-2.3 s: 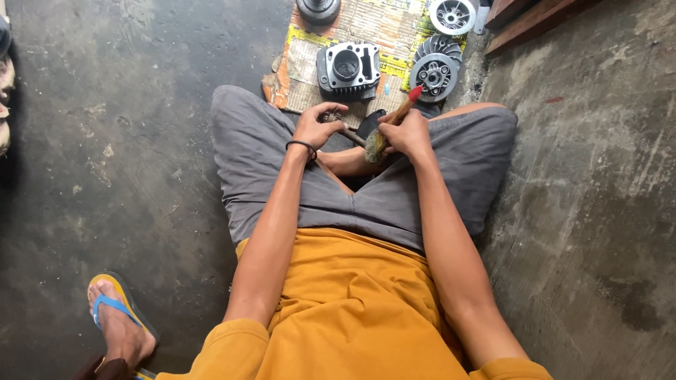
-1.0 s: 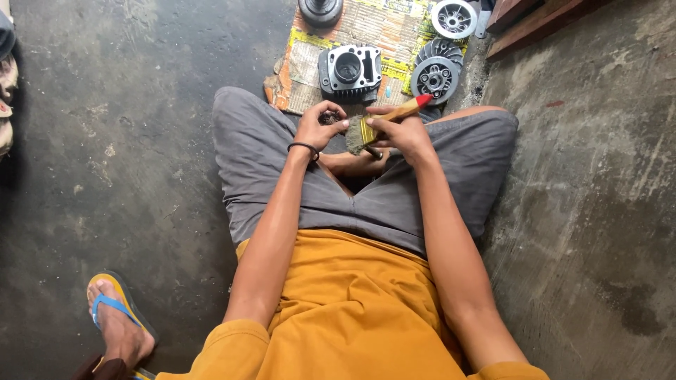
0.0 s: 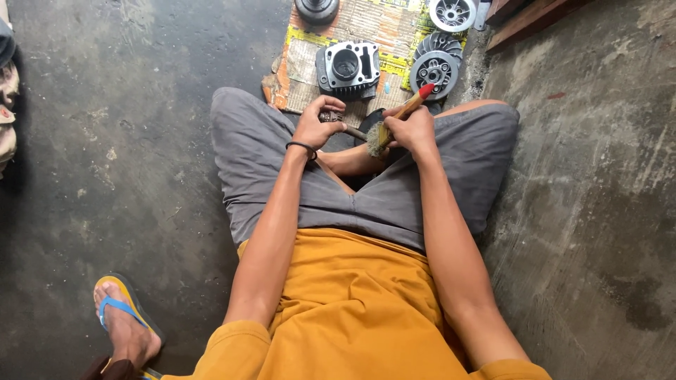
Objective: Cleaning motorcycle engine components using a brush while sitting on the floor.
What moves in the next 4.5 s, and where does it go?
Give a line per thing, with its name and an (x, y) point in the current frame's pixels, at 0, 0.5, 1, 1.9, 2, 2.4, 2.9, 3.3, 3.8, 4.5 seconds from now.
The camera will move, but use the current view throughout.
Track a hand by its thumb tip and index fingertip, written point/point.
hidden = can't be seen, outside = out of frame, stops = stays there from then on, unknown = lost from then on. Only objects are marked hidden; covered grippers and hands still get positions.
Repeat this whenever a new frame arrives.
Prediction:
wooden paintbrush with red tip: (397, 119) (397, 117) (389, 111) (387, 115) (396, 112) (442, 99) (407, 102) (397, 110) (400, 104) (404, 95)
metal shaft with gear: (350, 130) (353, 127) (354, 126) (342, 124) (339, 119) (342, 101) (357, 112) (355, 120) (343, 112) (349, 119)
left hand: (346, 127)/(343, 106) (350, 126)/(347, 100) (349, 132)/(342, 97) (341, 111)/(327, 116) (331, 105)/(319, 112) (318, 95)/(314, 102) (344, 125)/(333, 116) (352, 135)/(349, 123) (345, 125)/(346, 104) (343, 129)/(351, 114)
right hand: (390, 122)/(385, 111) (388, 122)/(385, 109) (375, 114)/(373, 98) (373, 120)/(369, 104) (383, 115)/(379, 99) (426, 95)/(434, 78) (393, 85)/(395, 77) (373, 103)/(380, 98) (389, 87)/(393, 79) (364, 105)/(373, 83)

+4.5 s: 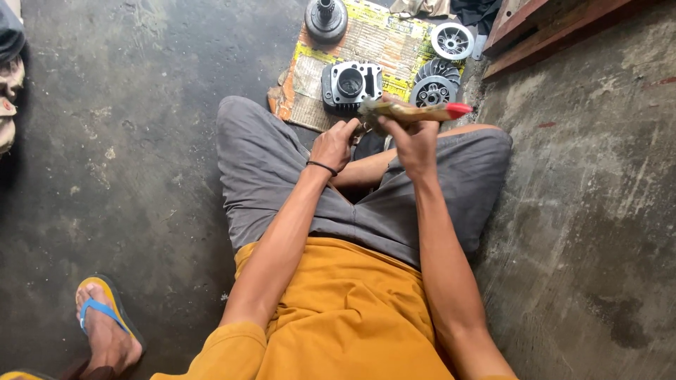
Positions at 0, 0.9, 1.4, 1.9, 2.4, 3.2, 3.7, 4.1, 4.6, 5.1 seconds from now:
wooden paintbrush with red tip: (412, 112) (410, 113) (416, 110) (427, 110) (420, 114) (420, 111) (419, 114) (417, 112) (398, 117) (397, 118)
left hand: (348, 140)/(356, 126) (340, 135)/(349, 123) (336, 143)/(349, 126) (362, 144)/(352, 138) (369, 139)/(355, 142) (368, 137)/(355, 144) (368, 133)/(355, 142) (367, 130)/(351, 138) (356, 121)/(350, 114) (358, 119)/(352, 112)
right hand: (373, 118)/(383, 98) (382, 126)/(389, 110) (386, 120)/(394, 113) (393, 113)/(401, 112) (382, 122)/(395, 113) (382, 123)/(394, 112) (378, 121)/(391, 111) (378, 120)/(387, 113) (371, 122)/(380, 113) (378, 119)/(381, 112)

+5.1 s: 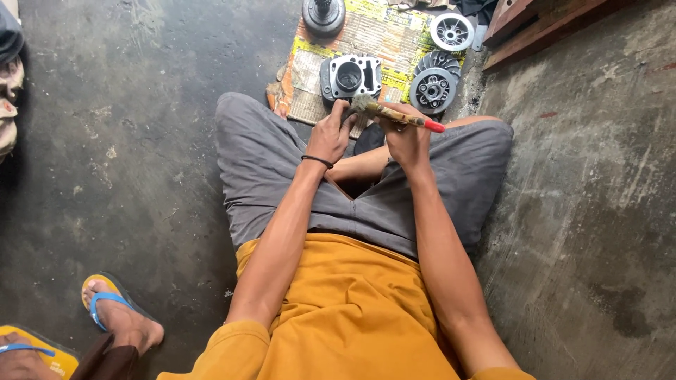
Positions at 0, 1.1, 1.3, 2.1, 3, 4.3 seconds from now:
wooden paintbrush with red tip: (394, 114) (412, 105) (393, 111) (392, 120) (418, 110) (419, 111)
right hand: (375, 116)/(377, 108) (394, 110)/(396, 109) (381, 116)/(384, 115) (391, 116)/(392, 123) (377, 112)/(390, 102) (386, 110)/(395, 111)

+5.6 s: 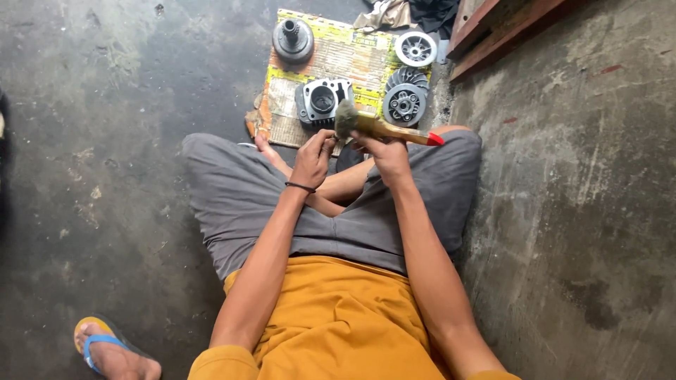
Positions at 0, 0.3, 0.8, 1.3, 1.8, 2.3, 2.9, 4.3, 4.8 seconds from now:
wooden paintbrush with red tip: (387, 130) (397, 124) (386, 134) (374, 129) (386, 127) (379, 129) (380, 133) (367, 138) (381, 126)
metal shaft with gear: (326, 145) (329, 142) (325, 143) (315, 142) (302, 142) (308, 140) (309, 143) (293, 142) (293, 139)
left hand: (331, 136)/(338, 135) (335, 137)/(339, 134) (319, 129)/(325, 128) (289, 124)/(297, 117) (265, 136)/(275, 130) (303, 133)/(310, 134) (302, 126)/(311, 133) (298, 130)/(292, 134) (301, 126)/(293, 130)
right hand: (351, 134)/(359, 129) (362, 128)/(369, 125) (350, 135)/(356, 140) (353, 144)/(367, 150) (352, 136)/(361, 152) (345, 142)/(351, 135) (347, 146)/(353, 143) (334, 152)/(345, 157) (355, 147)/(365, 136)

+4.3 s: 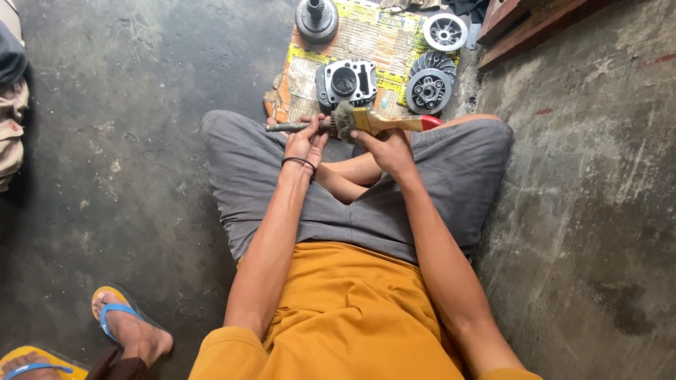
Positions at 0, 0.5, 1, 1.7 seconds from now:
wooden paintbrush with red tip: (384, 122) (399, 111) (381, 121) (375, 126)
metal shaft with gear: (306, 126) (307, 122) (319, 116) (320, 108)
left hand: (312, 113)/(306, 117) (316, 109)/(308, 113) (325, 105)/(318, 107) (342, 130)/(320, 94)
right hand: (349, 136)/(360, 142) (371, 131)/(382, 121) (365, 123)/(363, 117) (360, 125)/(358, 120)

